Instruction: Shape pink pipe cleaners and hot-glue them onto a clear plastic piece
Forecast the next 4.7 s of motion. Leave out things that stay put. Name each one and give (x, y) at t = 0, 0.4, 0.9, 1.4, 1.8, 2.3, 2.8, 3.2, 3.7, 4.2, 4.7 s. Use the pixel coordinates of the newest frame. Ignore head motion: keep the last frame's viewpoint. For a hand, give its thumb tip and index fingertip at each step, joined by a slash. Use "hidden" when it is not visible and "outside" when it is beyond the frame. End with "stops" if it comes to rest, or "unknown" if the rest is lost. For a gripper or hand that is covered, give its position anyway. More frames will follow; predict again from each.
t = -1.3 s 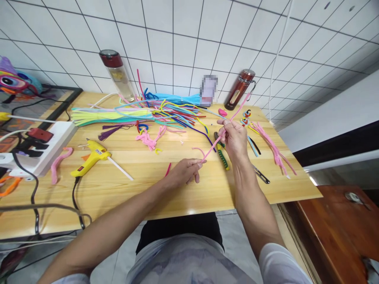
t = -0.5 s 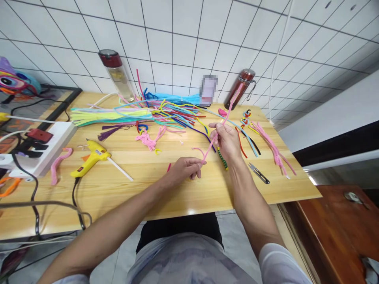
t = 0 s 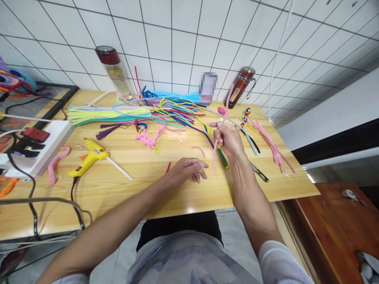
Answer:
long pink pipe cleaner: (222, 126) (209, 135) (207, 134) (208, 136) (202, 139) (204, 141) (215, 143) (216, 143) (215, 141) (218, 134) (206, 143)
left hand: (206, 164)/(208, 169) (206, 159)/(208, 164) (207, 164)/(201, 171) (209, 169)/(204, 175) (204, 158)/(206, 162) (204, 164)/(202, 173) (207, 169)/(201, 179) (207, 170)/(205, 172) (207, 168)/(203, 167) (205, 162)/(201, 163) (207, 166)/(201, 162)
right hand: (216, 120)/(212, 127) (204, 126)/(200, 132) (201, 128)/(197, 134) (202, 127)/(198, 134) (197, 132)/(192, 138) (201, 129)/(196, 136) (222, 115)/(212, 125) (222, 114)/(217, 126) (209, 126)/(204, 132) (199, 151)/(202, 154) (204, 152)/(204, 157)

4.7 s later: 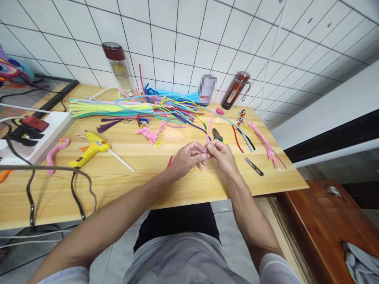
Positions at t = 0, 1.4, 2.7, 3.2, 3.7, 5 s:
long pink pipe cleaner: (208, 136) (266, 144) hidden hidden hidden hidden
short light pink pipe cleaner piece: (199, 144) (199, 144) (194, 143) (188, 147) (190, 146) (183, 144)
left hand: (210, 156)/(203, 154) (210, 157)/(201, 158) (191, 144)/(187, 141) (186, 139)/(185, 146) (188, 141)/(184, 141) (177, 132)/(177, 135)
right hand: (207, 144)/(206, 150) (267, 143)/(266, 146) (198, 143)/(198, 145) (191, 150)/(192, 153) (193, 148)/(193, 153) (185, 153)/(183, 156)

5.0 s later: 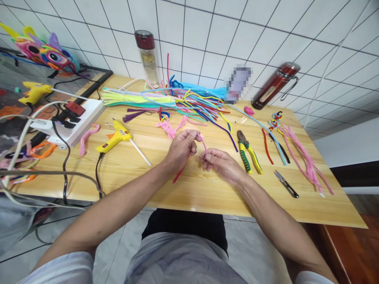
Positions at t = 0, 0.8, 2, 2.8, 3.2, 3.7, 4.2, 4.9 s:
short light pink pipe cleaner piece: (203, 144) (206, 145) (205, 144) (207, 147) (218, 146) (293, 139) hidden hidden
short magenta pipe cleaner piece: (178, 174) (178, 174) (178, 174) (178, 174) (178, 174) (178, 174) (178, 174) (207, 142)
left hand: (199, 131)/(198, 134) (203, 135)/(202, 137) (208, 141)/(203, 141) (209, 144)/(202, 144) (213, 150)/(208, 149) (214, 157)/(204, 161) (231, 210)/(206, 204) (219, 160)/(212, 173)
right hand: (205, 156)/(201, 158) (210, 156)/(211, 163) (207, 156)/(208, 164) (209, 156)/(208, 163) (227, 156)/(224, 159) (287, 148)/(288, 147) (197, 159)/(190, 157) (219, 150)/(221, 153)

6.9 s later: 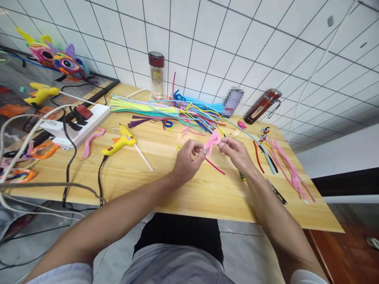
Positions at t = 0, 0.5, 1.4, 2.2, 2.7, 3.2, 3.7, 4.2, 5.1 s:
tangled pink pipe cleaner bunch: (212, 143) (206, 155) (210, 154) (217, 151) (211, 151) (215, 153) (210, 158) (209, 158) (235, 144)
left hand: (206, 150)/(202, 151) (214, 151)/(207, 150) (209, 150)/(204, 153) (214, 159)/(207, 155) (207, 157)/(204, 154) (209, 154)/(208, 157) (214, 155)/(212, 155) (203, 152)/(202, 152) (206, 162)/(209, 161)
right hand: (218, 143)/(218, 147) (214, 150)/(210, 151) (218, 149)/(217, 152) (219, 147)/(220, 145) (215, 149)/(215, 146) (223, 144)/(220, 147) (212, 153)/(211, 148) (210, 155)/(209, 155) (237, 139)/(239, 138)

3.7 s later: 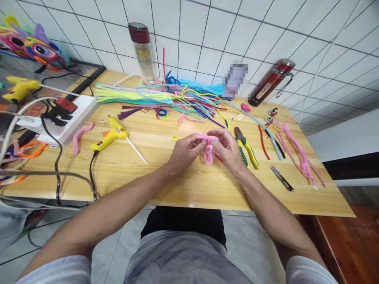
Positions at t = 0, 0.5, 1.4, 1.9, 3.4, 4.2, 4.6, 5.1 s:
tangled pink pipe cleaner bunch: (207, 147) (207, 147) (235, 130) (216, 135) (208, 138) (189, 144) (199, 148) (207, 148)
left hand: (211, 144)/(210, 144) (200, 140)/(199, 141) (203, 152)/(208, 150) (212, 146)/(209, 143) (209, 143)/(208, 142) (176, 111)/(180, 122) (193, 121)/(197, 128) (206, 136)/(207, 141)
right hand: (209, 141)/(208, 136) (208, 143)/(207, 144) (239, 123)/(241, 122) (219, 133)/(222, 132) (212, 141)/(214, 141) (199, 161)/(203, 162) (218, 139)/(208, 148) (205, 142)/(208, 148)

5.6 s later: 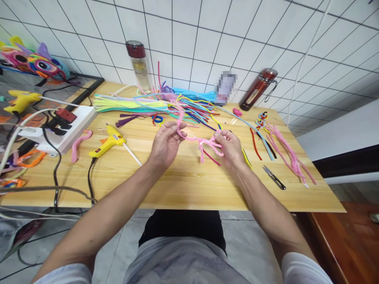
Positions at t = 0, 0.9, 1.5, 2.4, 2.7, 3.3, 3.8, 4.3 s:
tangled pink pipe cleaner bunch: (198, 140) (189, 145) (189, 147) (197, 149) (202, 157) (208, 155) (210, 161) (204, 148)
left hand: (177, 125)/(175, 127) (197, 137)/(195, 144) (193, 133)/(190, 141) (203, 149)/(202, 151) (210, 159)/(207, 165) (212, 156)/(209, 167) (214, 164)/(207, 174) (204, 145)/(202, 155)
right hand: (214, 131)/(216, 136) (206, 141)/(211, 144) (213, 134)/(215, 140) (227, 132)/(229, 136) (229, 128)/(231, 134) (241, 122)/(235, 127) (232, 123)/(230, 129) (210, 141)/(207, 144)

